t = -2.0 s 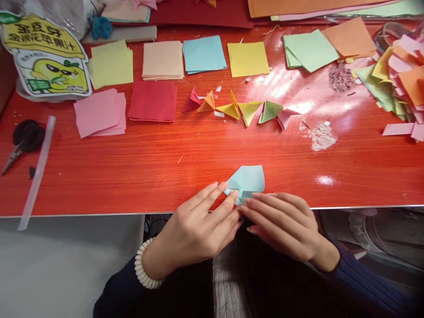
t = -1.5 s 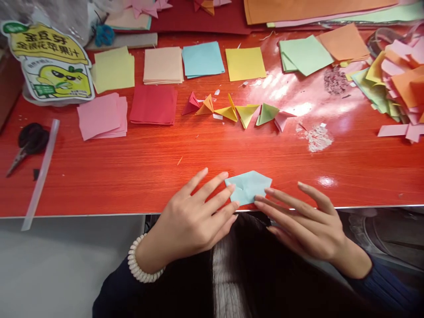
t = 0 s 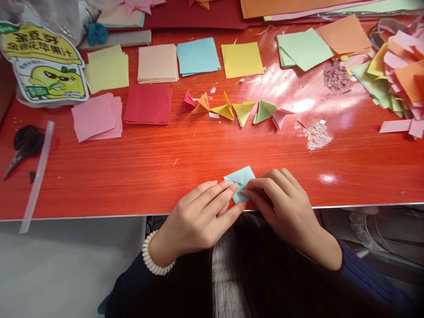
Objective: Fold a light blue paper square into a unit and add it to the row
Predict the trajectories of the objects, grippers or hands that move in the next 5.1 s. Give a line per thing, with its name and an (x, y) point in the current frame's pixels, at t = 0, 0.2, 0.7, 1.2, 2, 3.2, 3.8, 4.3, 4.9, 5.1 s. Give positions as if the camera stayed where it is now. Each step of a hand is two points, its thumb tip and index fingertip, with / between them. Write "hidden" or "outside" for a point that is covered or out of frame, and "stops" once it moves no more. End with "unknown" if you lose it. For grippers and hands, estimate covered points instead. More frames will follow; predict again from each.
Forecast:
light blue origami paper: (240, 182) (242, 182) (243, 183) (239, 193) (238, 186) stops
left hand: (229, 208)/(246, 202) (229, 208)/(243, 202) (226, 212)/(242, 204) (231, 215)/(238, 202) (234, 195)/(229, 196) (230, 190)/(227, 195) (229, 188)/(227, 194) (229, 187)/(227, 194) (230, 186)/(227, 193) (232, 198)/(232, 191)
right hand: (248, 189)/(248, 190) (254, 199)/(253, 193) (266, 211)/(252, 199) (258, 213)/(251, 203) (247, 190)/(247, 185) (243, 185)/(250, 190) (242, 186)/(247, 187) (255, 209)/(243, 197) (253, 208)/(244, 192) (250, 209)/(243, 193)

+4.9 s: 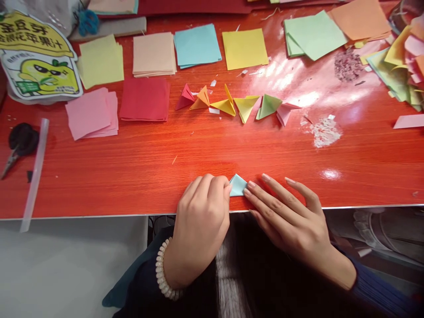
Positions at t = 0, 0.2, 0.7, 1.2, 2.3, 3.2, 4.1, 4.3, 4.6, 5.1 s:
light blue origami paper: (237, 185) (238, 185) (235, 185) (233, 187) (236, 182) (235, 171) (230, 133) stops
left hand: (230, 186)/(227, 193) (233, 199)/(233, 191) (222, 222)/(234, 203) (214, 217)/(219, 194) (240, 192)/(236, 167) (225, 172)/(230, 172) (222, 132)/(228, 132) (222, 136)/(230, 134) (219, 142)/(230, 140) (221, 142)/(229, 138)
right hand: (255, 208)/(245, 192) (252, 209)/(244, 193) (250, 213)/(247, 192) (250, 213)/(247, 191) (245, 182)/(243, 167) (245, 167)/(245, 167) (243, 128)/(238, 133) (244, 132)/(241, 139) (246, 134)/(237, 138) (244, 140)/(235, 134)

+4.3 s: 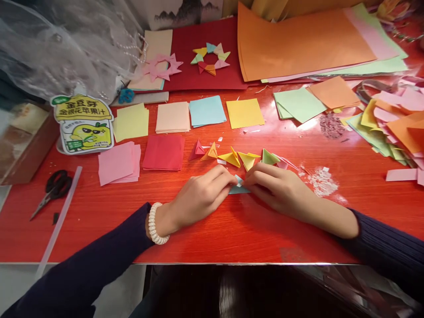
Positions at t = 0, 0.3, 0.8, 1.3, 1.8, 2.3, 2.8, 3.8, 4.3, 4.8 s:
light blue origami paper: (238, 185) (239, 186) (238, 187) (238, 187) (238, 186) (237, 185) (242, 189) (241, 207) (236, 208) (238, 193)
left hand: (231, 187)/(238, 185) (228, 192)/(238, 190) (231, 193)/(237, 188) (229, 193)/(239, 185) (230, 196)/(237, 185) (229, 203)/(234, 194) (227, 202)/(236, 192) (240, 217)/(234, 206) (241, 211)/(236, 195) (239, 183)/(239, 177)
right hand: (250, 184)/(248, 189) (252, 186)/(244, 188) (250, 192)/(242, 185) (252, 199)/(242, 192) (247, 205)/(242, 191) (245, 207)/(243, 191) (256, 197)/(252, 192) (261, 207)/(261, 226) (252, 205)/(244, 198) (240, 190)/(247, 203)

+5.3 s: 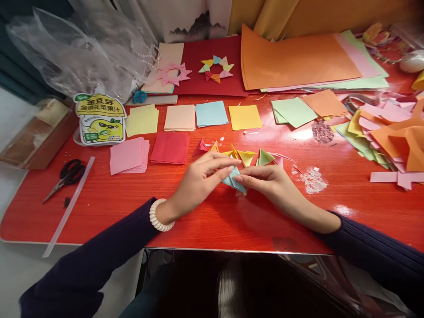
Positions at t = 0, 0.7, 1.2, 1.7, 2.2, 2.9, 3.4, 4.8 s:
light blue origami paper: (235, 179) (231, 175) (229, 176) (232, 179) (237, 179) (236, 178) (238, 175) (231, 190)
left hand: (234, 173)/(242, 164) (239, 186)/(240, 170) (236, 182)/(237, 176) (235, 186)/(235, 180) (229, 182)/(236, 182) (234, 181)/(235, 183) (235, 184)/(228, 196) (197, 152)/(217, 146)
right hand: (238, 178)/(234, 188) (240, 183)/(235, 191) (242, 179)/(246, 178) (242, 179)/(241, 184) (245, 182)/(242, 185) (239, 187)/(239, 193) (241, 184)/(244, 192) (236, 194)/(244, 201)

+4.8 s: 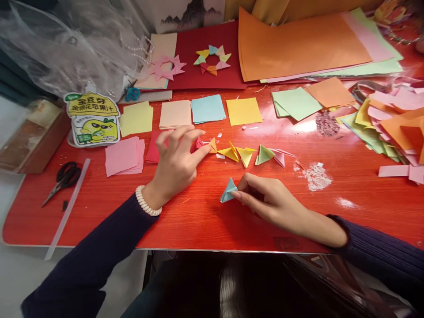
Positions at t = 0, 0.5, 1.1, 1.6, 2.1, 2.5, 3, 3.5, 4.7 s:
light blue origami paper: (229, 191) (227, 193) (237, 241) (265, 186) (284, 148) (282, 150) (276, 154) stops
pink folded paper unit: (280, 158) (280, 158) (284, 158) hidden hidden hidden hidden (305, 152) (305, 152)
left hand: (193, 151)/(214, 144) (242, 169)/(258, 143) (263, 173)/(289, 145) (300, 193)/(309, 167) (327, 215)/(318, 175) (311, 186)/(313, 165) (271, 184)/(271, 160) (249, 188)/(259, 170) (163, 114)/(164, 101)
right hand: (234, 194)/(243, 201) (233, 199)/(242, 204) (251, 243)/(250, 248) unknown

